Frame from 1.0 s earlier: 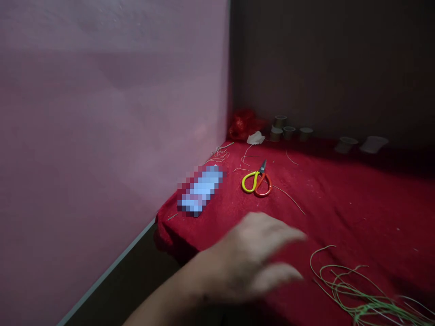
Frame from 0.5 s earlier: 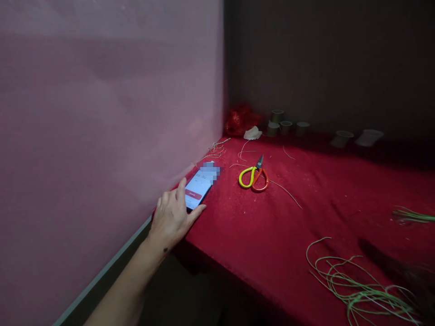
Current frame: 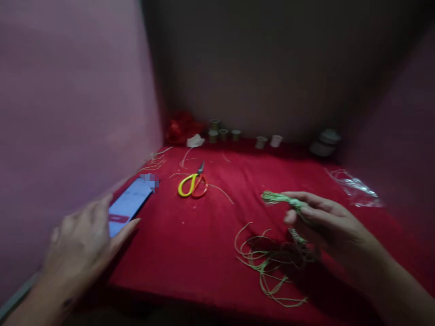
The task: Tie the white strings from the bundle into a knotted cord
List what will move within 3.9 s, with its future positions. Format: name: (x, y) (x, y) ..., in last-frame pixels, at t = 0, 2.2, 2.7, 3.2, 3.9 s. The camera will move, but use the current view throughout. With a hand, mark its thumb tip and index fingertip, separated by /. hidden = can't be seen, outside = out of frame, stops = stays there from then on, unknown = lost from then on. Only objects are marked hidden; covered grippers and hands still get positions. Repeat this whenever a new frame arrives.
smartphone: (129, 205) (127, 209) (157, 213) (195, 217) (202, 216)
bundle of green and white strings: (296, 231) hidden hidden hidden (276, 241)
left hand: (141, 215)/(128, 194) (129, 230)/(97, 205) (158, 243)/(110, 218) (197, 246)/(158, 216) (204, 244)/(170, 213)

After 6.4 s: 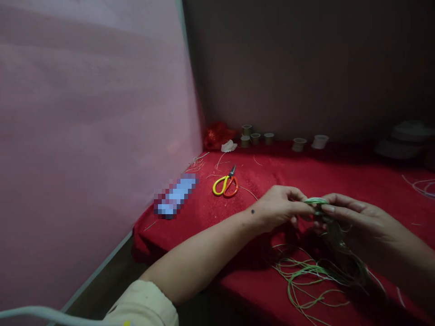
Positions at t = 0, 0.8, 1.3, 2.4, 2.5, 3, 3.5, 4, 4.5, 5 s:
bundle of green and white strings: (330, 235) (317, 231) (328, 228) (330, 234) (330, 234) (325, 232) (324, 232) (329, 229) (331, 228) (325, 233)
left hand: (315, 213)/(308, 209) (299, 191)/(303, 192) (315, 204)/(316, 198) (320, 211)/(320, 224) (320, 209)/(323, 220) (313, 199)/(323, 206) (310, 215)/(315, 212) (321, 209)/(321, 212) (322, 207)/(321, 212) (326, 218)/(329, 220)
right hand: (318, 207)/(317, 204) (307, 216)/(304, 211) (325, 201)/(311, 200) (327, 200)/(323, 205) (327, 199)/(322, 205) (325, 198)/(318, 203) (320, 207)/(322, 200) (337, 197)/(334, 194) (335, 195)/(329, 200) (333, 197)/(332, 204)

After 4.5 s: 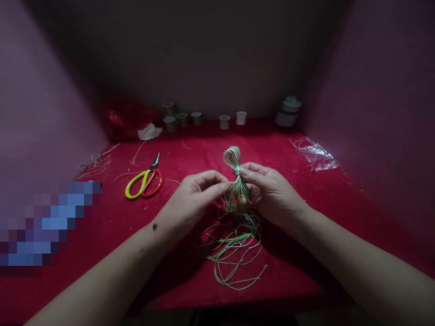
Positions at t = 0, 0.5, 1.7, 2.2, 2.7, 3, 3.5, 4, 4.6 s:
bundle of green and white strings: (240, 204) (236, 210) (235, 214) (235, 215) (237, 214) (236, 214) (235, 216) (233, 196) (232, 191)
left hand: (231, 185)/(232, 190) (235, 195)/(239, 195) (228, 185)/(238, 196) (226, 185)/(233, 197) (233, 187)/(242, 197) (232, 189)/(236, 201) (228, 189)/(227, 205) (226, 191)/(221, 207) (226, 188)/(223, 204)
right hand: (240, 170)/(239, 175) (240, 172)/(242, 179) (241, 183)/(237, 175) (242, 182)/(237, 175) (241, 178)/(236, 175) (240, 180)/(236, 174) (239, 181)/(233, 188) (243, 178)/(240, 184) (245, 174)/(245, 182)

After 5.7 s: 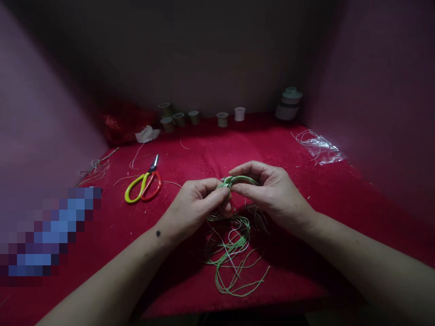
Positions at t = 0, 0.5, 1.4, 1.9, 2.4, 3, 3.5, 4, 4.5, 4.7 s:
bundle of green and white strings: (235, 204) (237, 209) (237, 212) (238, 213) (239, 214) (240, 213) (243, 213) (241, 213) (238, 215) (236, 215)
left hand: (232, 191)/(231, 205) (231, 197)/(230, 207) (232, 192)/(230, 205) (233, 193)/(235, 204) (228, 191)/(231, 187) (225, 191)/(232, 192) (228, 194)/(235, 194) (231, 187)/(225, 180) (230, 191)/(229, 179) (228, 191)/(229, 178)
right hand: (234, 187)/(231, 176) (235, 187)/(233, 175) (238, 190)/(233, 175) (234, 192)/(232, 177) (232, 196)/(230, 181) (237, 199)/(229, 182) (236, 191)/(230, 177) (234, 192)/(231, 176) (236, 192)/(231, 177) (238, 191)/(231, 178)

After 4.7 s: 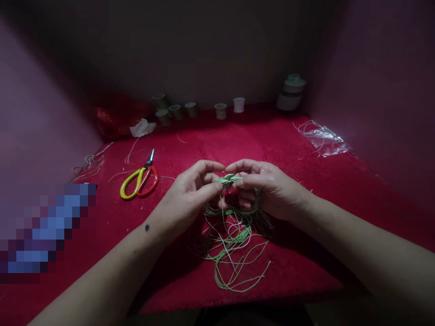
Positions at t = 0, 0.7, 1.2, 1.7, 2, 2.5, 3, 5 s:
bundle of green and white strings: (235, 210) (232, 210) (231, 210) (231, 208) (228, 209) (229, 206) (211, 150) hidden
left hand: (226, 185)/(227, 171) (230, 189)/(232, 174) (225, 191)/(228, 175) (226, 193)/(227, 180) (227, 196)/(231, 174) (224, 187)/(229, 166) (186, 163)/(192, 147) unknown
right hand: (236, 185)/(230, 171) (232, 178)/(232, 177) (234, 177)/(233, 178) (235, 178)/(234, 177) (237, 181)/(231, 180) (236, 177)/(236, 170) (275, 143)/(277, 130) unknown

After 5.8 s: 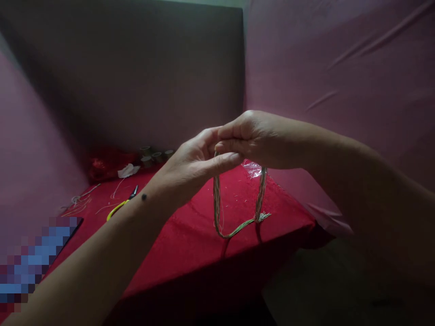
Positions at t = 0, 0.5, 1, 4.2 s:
bundle of green and white strings: (217, 190) (233, 134) (229, 98) (216, 221)
left hand: (243, 156)/(244, 141) (235, 146)/(233, 162) (185, 120)/(201, 134) (171, 216)/(179, 212)
right hand: (216, 149)/(228, 163) (244, 143)/(251, 147) (283, 86)/(300, 87) (244, 197)/(252, 201)

